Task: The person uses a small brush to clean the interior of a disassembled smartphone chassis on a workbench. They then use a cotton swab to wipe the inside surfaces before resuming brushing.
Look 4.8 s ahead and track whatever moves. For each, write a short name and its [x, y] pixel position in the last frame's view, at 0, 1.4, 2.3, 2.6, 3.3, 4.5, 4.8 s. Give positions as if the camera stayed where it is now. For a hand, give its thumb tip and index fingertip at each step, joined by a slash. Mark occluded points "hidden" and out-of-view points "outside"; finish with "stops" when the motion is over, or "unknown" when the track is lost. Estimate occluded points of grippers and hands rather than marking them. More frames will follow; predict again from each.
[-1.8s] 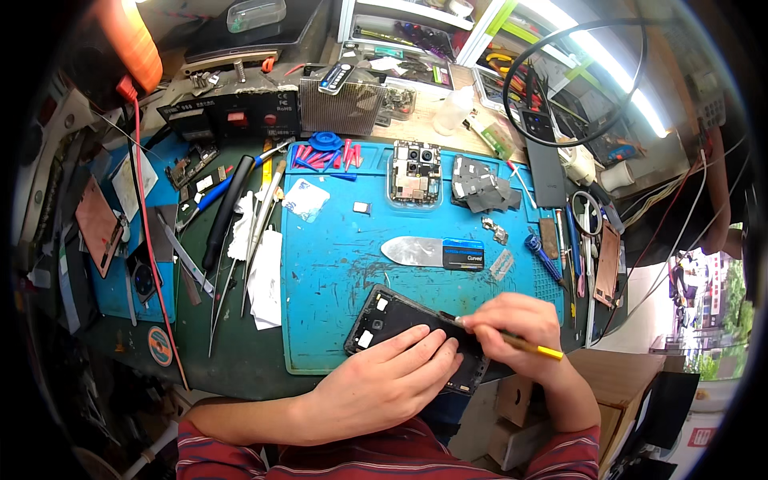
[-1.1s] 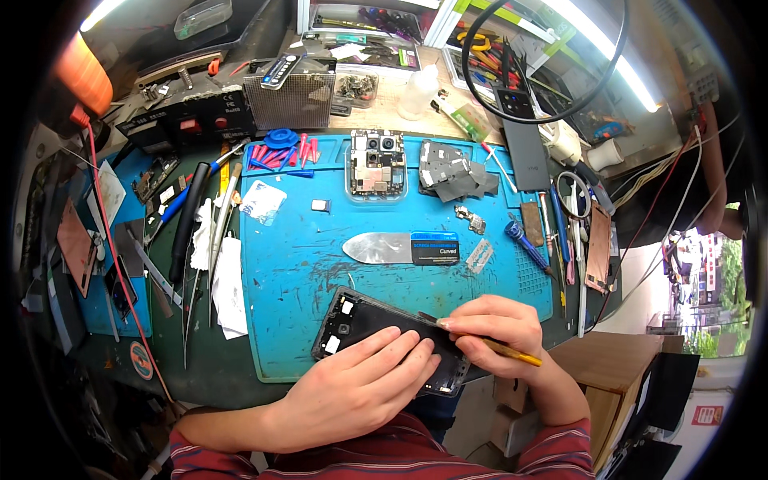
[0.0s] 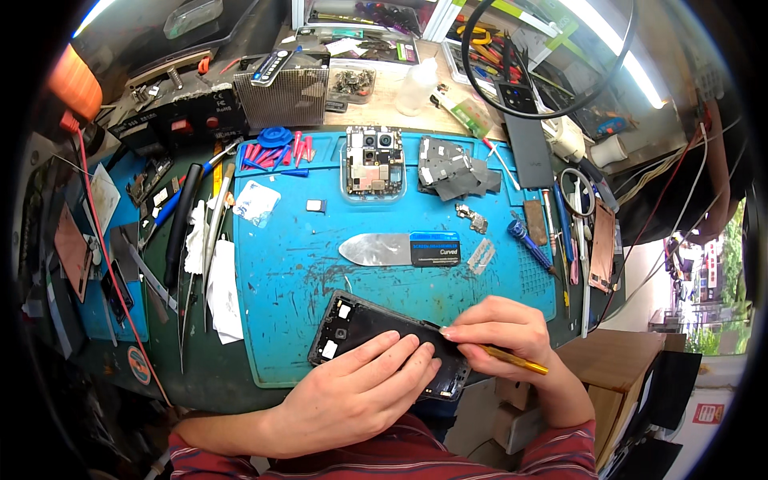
gold-handled craft knife: [487, 348] [469, 339] [460, 340] [447, 332] [430, 329] [493, 342] [508, 352]
right hand: [457, 346]/[445, 331] [438, 335]/[423, 320] [430, 334]/[412, 320] [413, 327]/[398, 312] [401, 322]/[384, 306] [457, 347]/[449, 320] [475, 354]/[466, 339]

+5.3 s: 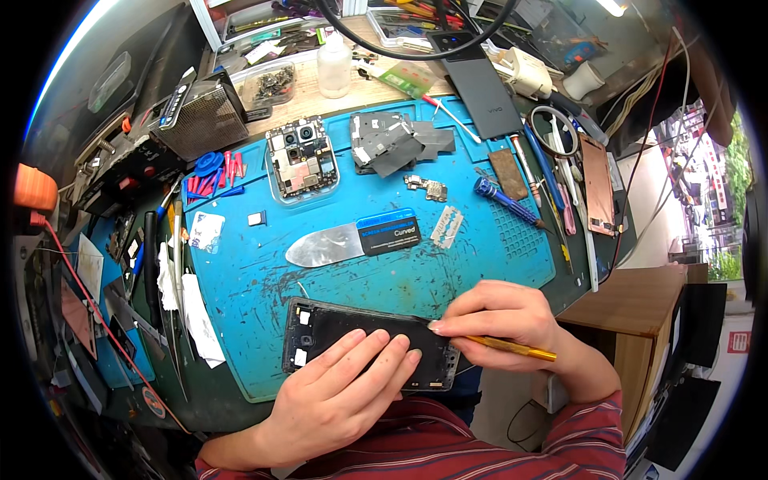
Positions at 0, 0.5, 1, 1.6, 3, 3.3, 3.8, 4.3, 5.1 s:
gold-handled craft knife: [486, 341] [478, 336] [417, 327] [391, 316] [510, 346] [504, 336] [499, 336] [520, 341] [518, 340]
right hand: [454, 341]/[434, 326] [442, 335]/[419, 322] [381, 324]/[354, 310] [362, 315]/[334, 302] [476, 339]/[468, 329] [465, 336]/[457, 326] [467, 339]/[456, 325] [488, 342]/[480, 328] [481, 340]/[472, 325]

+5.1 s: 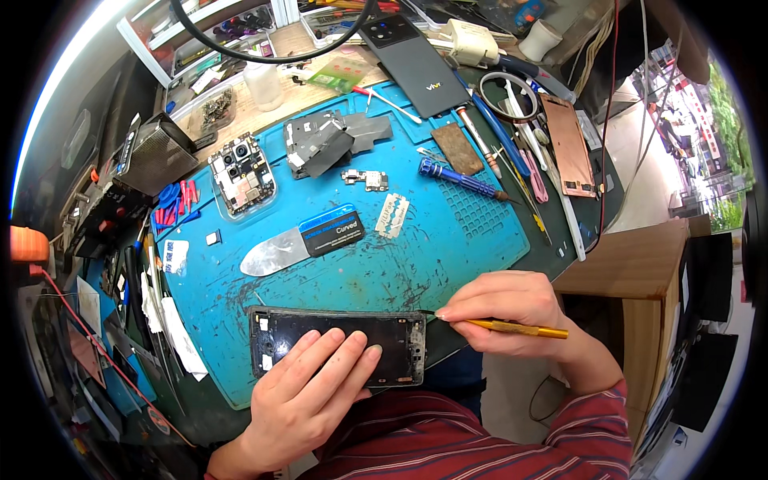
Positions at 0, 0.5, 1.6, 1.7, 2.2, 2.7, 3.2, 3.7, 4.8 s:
gold-handled craft knife: [493, 325] [500, 316] [491, 316] [494, 313] [493, 314] [490, 309] [483, 310] stops
right hand: [454, 328]/[439, 315] [459, 322]/[451, 317] [446, 321]/[437, 316] [446, 320]/[436, 315] [450, 317]/[435, 312] [449, 304]/[435, 309] [443, 305]/[428, 307] [436, 306]/[421, 308] [433, 307]/[421, 310]

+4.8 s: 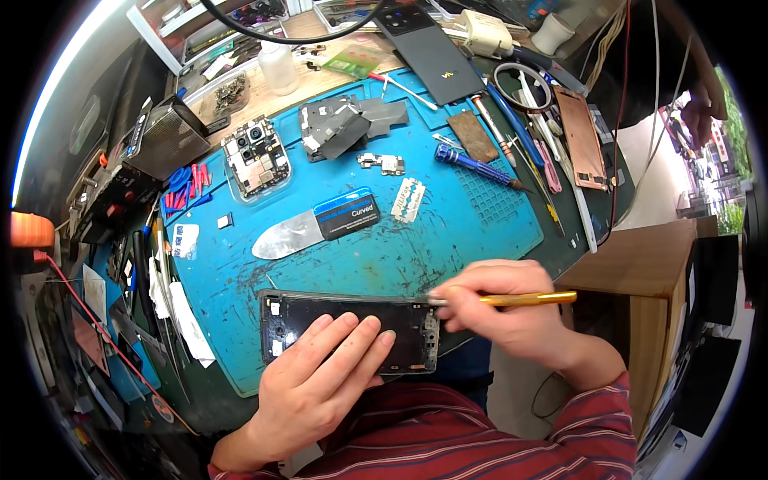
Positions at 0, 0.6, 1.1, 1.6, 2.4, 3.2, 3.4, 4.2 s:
gold-handled craft knife: [493, 300] [509, 310] [493, 305] [498, 307] [487, 307] [421, 310] [382, 304] [361, 283]
right hand: [446, 294]/[434, 297] [467, 312]/[455, 301] [447, 308]/[436, 296] [455, 308]/[444, 298] [446, 315]/[437, 299] [396, 314]/[366, 293] [359, 312]/[327, 292] [332, 284]/[308, 283]

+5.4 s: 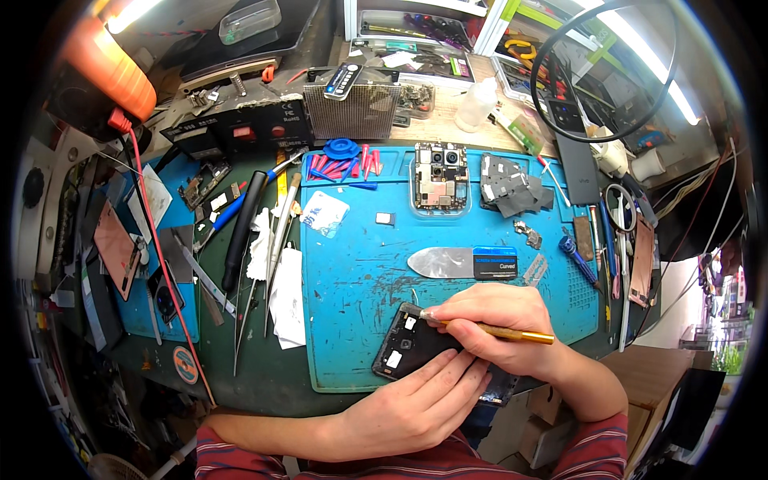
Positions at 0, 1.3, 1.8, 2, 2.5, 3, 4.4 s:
gold-handled craft knife: [482, 329] [490, 318] [492, 316] [504, 325] [490, 320] [508, 325] [507, 329]
right hand: [453, 320]/[435, 310] [458, 313]/[443, 307] [463, 310]/[449, 309] [463, 314]/[451, 311] [454, 317]/[440, 308] [470, 319]/[458, 318] [477, 321]/[462, 318]

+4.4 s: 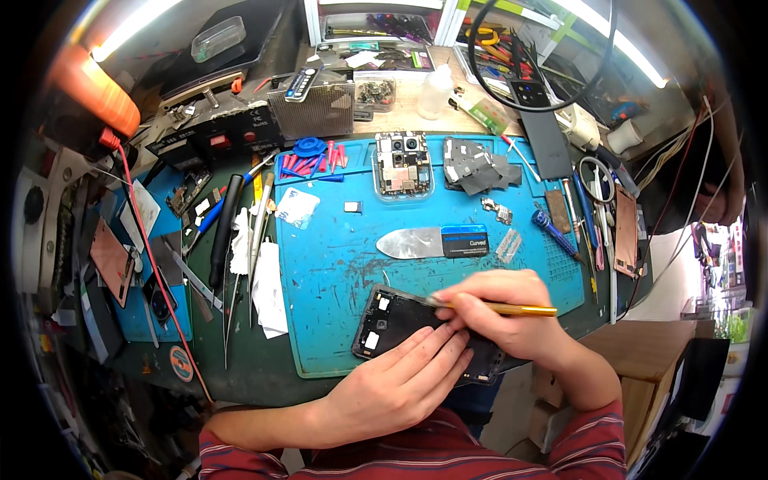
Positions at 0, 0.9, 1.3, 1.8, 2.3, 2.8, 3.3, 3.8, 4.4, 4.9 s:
gold-handled craft knife: [485, 307] [482, 267] [482, 263] [483, 262] [501, 265] [488, 255] [499, 257] [498, 262] [486, 264] [484, 266]
left hand: [435, 378]/[459, 350] [441, 357]/[457, 340] [430, 354]/[456, 338] [445, 387]/[459, 361] unknown
right hand: [453, 301]/[438, 299] [452, 263]/[435, 265] [450, 261]/[434, 264] [448, 263]/[431, 264] [463, 254]/[444, 258] [468, 244]/[453, 246] [470, 251]/[456, 252] [469, 257]/[451, 256] [455, 261]/[441, 263] [454, 265]/[439, 265]

